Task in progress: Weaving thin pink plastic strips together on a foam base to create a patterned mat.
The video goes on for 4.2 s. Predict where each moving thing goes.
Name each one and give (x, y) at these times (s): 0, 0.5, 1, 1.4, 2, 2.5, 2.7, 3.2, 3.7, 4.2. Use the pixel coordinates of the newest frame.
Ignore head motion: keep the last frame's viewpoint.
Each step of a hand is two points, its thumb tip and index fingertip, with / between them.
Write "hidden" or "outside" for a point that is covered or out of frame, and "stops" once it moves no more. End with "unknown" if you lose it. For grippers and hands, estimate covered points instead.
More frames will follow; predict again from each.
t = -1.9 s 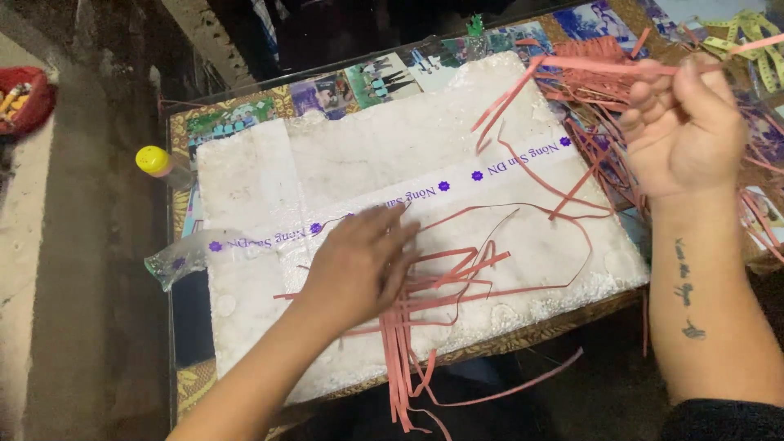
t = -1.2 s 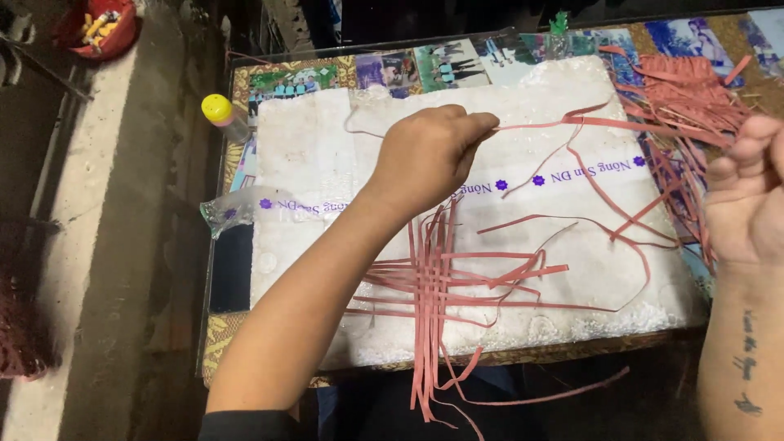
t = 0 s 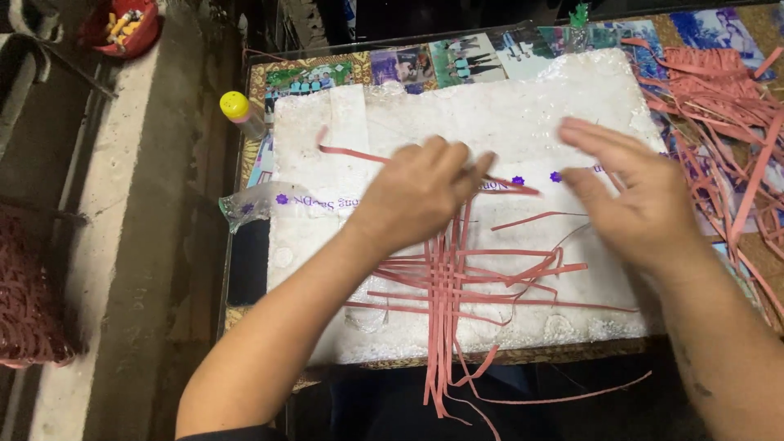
thin pink plastic strip: (423, 169) (455, 230) (452, 246) (486, 282) (611, 359) (588, 340) (601, 352) (543, 359) (524, 347) (522, 344)
left hand: (470, 175)/(486, 151) (476, 219)/(474, 222) (418, 238)/(406, 246) (358, 272)/(352, 273) (326, 300)/(333, 307) (439, 335)/(437, 319) (435, 302)/(456, 285) (450, 303)/(468, 279) (448, 300)/(458, 275) (452, 296)/(460, 291)
right hand: (567, 171)/(561, 135) (528, 245)/(508, 246) (549, 267)/(523, 249) (593, 293)/(577, 279) (621, 371)/(622, 315) (593, 360)/(582, 322) (607, 349)/(587, 342) (536, 357)/(525, 333) (509, 333)/(499, 320) (497, 321)/(487, 322)

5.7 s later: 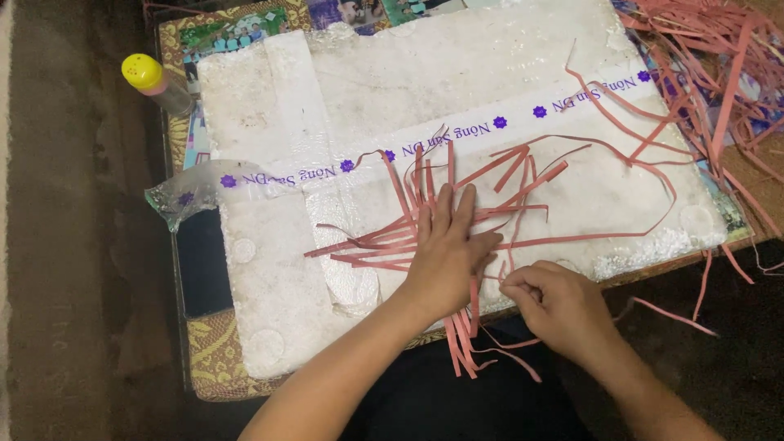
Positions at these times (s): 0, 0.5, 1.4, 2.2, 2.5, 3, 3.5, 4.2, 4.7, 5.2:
thin pink plastic strip: (570, 312) (552, 302) (558, 281) (546, 271) (559, 291) (537, 290) (530, 292) (523, 289) (523, 290) (531, 305)
left hand: (491, 258)/(496, 243) (482, 263)/(485, 260) (485, 255)/(486, 258) (496, 239)/(490, 239) (486, 227)/(476, 236) (445, 207)/(466, 202) (446, 239)/(447, 225) (441, 252)/(442, 244) (430, 281)/(439, 267) (426, 282)/(436, 261)
right hand: (510, 286)/(505, 285) (505, 285)/(496, 288) (509, 258)/(509, 256) (501, 251)/(511, 247) (518, 265)/(521, 260) (494, 232)/(488, 223) (502, 233)/(496, 222) (493, 281)/(499, 281) (479, 267)/(483, 271) (476, 257)/(477, 259)

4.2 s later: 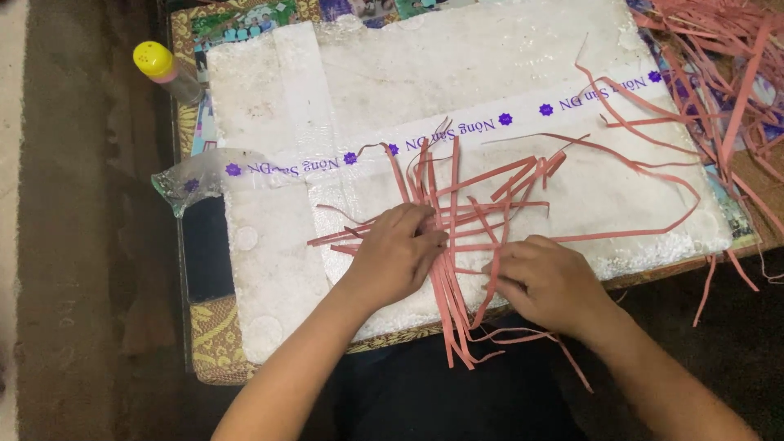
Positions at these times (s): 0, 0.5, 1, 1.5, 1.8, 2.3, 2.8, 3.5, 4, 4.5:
thin pink plastic strip: (521, 289) (520, 290) (527, 306) (523, 296) (525, 300) (521, 293) stops
left hand: (440, 249)/(441, 242) (428, 277)/(437, 264) (423, 279)/(435, 259) (418, 279)/(427, 262) (419, 277)/(426, 262) (422, 274)/(427, 262) (422, 272)/(425, 260) (422, 270)/(426, 263) (434, 260)/(435, 256) (436, 257)/(428, 240)
right hand: (490, 280)/(497, 281) (477, 266)/(481, 270) (474, 256)/(476, 258) (464, 263)/(458, 261) (466, 262)/(458, 260) (457, 256)/(457, 254) (458, 256)/(454, 253) (475, 250)/(476, 236) (475, 256)/(484, 254) (471, 246)/(458, 234)

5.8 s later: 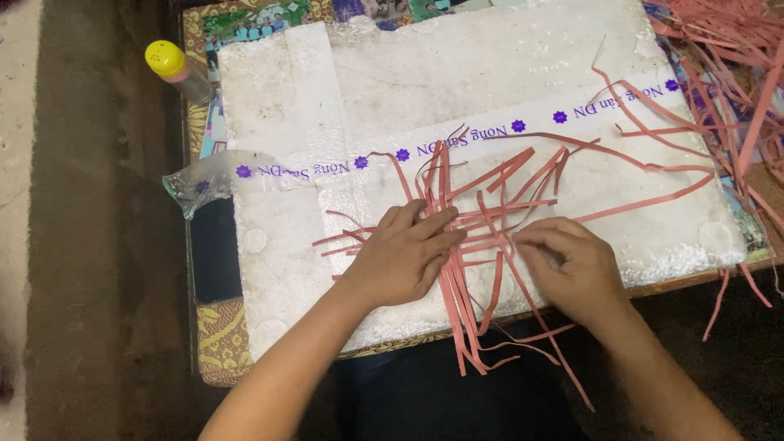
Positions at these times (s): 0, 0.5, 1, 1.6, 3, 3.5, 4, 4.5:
thin pink plastic strip: (529, 299) (529, 300) (524, 308) (522, 308) (515, 310) (530, 310) (535, 305) (543, 300)
left hand: (444, 257)/(459, 237) (443, 257)/(456, 235) (462, 240)/(466, 236) (463, 229)/(465, 232) (480, 221)/(474, 220) (479, 223)/(474, 225) (470, 203)/(477, 194) (464, 194)/(464, 198)
right hand: (516, 247)/(509, 240) (513, 266)/(514, 259) (511, 257)/(507, 252) (488, 204)/(493, 204) (499, 232)/(497, 231) (494, 227)/(490, 224) (492, 224)/(485, 214) (502, 213)/(501, 198)

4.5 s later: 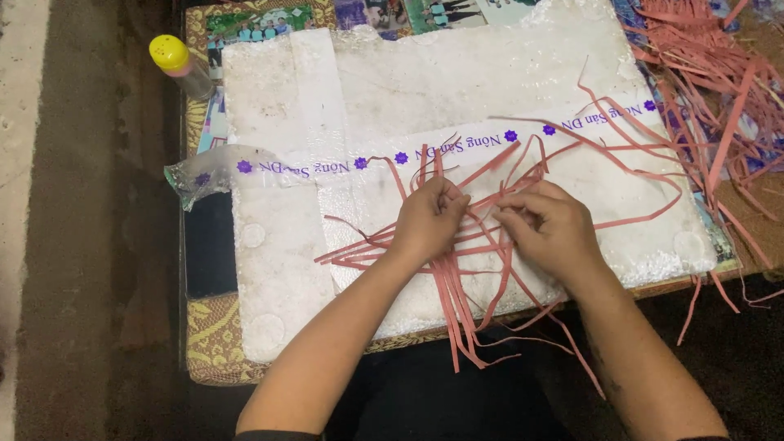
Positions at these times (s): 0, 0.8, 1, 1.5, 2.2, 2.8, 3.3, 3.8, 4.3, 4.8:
thin pink plastic strip: (532, 299) (531, 301) (531, 304) (522, 299) (525, 300) (531, 289) (538, 296) (529, 292) (527, 285) (519, 280)
left hand: (459, 197)/(458, 201) (459, 203)/(465, 198) (465, 208)/(471, 203) (464, 209)/(463, 211) (466, 204)/(472, 210) (456, 194)/(460, 208) (448, 189)/(453, 197) (448, 245)/(438, 217) (446, 244)/(435, 201) (449, 248)/(431, 199)
right hand: (495, 215)/(494, 201) (481, 220)/(477, 214) (480, 220)/(474, 215) (476, 221)/(474, 219) (473, 220)/(472, 212) (478, 210)/(462, 200) (467, 211)/(460, 199) (476, 215)/(468, 183) (517, 283)/(523, 270) (512, 271)/(507, 262)

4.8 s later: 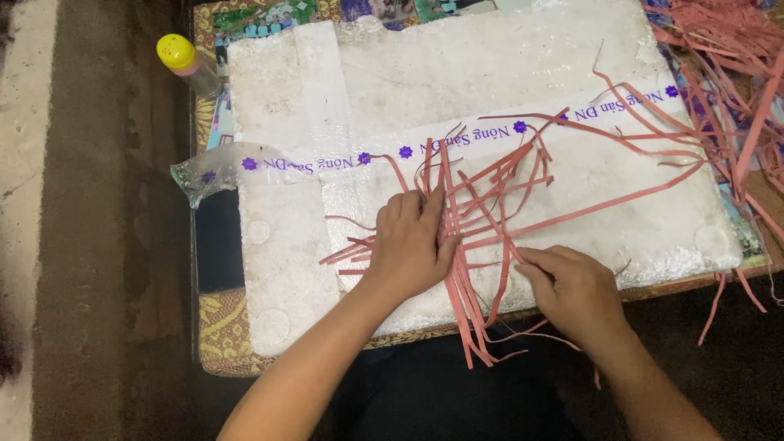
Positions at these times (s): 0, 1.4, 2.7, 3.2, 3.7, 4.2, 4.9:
thin pink plastic strip: (529, 272) (503, 266) (494, 256) (486, 257) stops
left hand: (456, 239)/(438, 189) (462, 262)/(447, 217) (465, 250)/(464, 216) (463, 248)/(462, 214) (466, 262)/(460, 214) (472, 266)/(458, 225) (471, 268)/(457, 229)
right hand: (521, 262)/(517, 253) (510, 277)/(509, 277) (496, 256)/(492, 252) (483, 266)/(487, 247) (486, 257)/(482, 234) (496, 243)/(488, 215) (486, 250)/(477, 221)

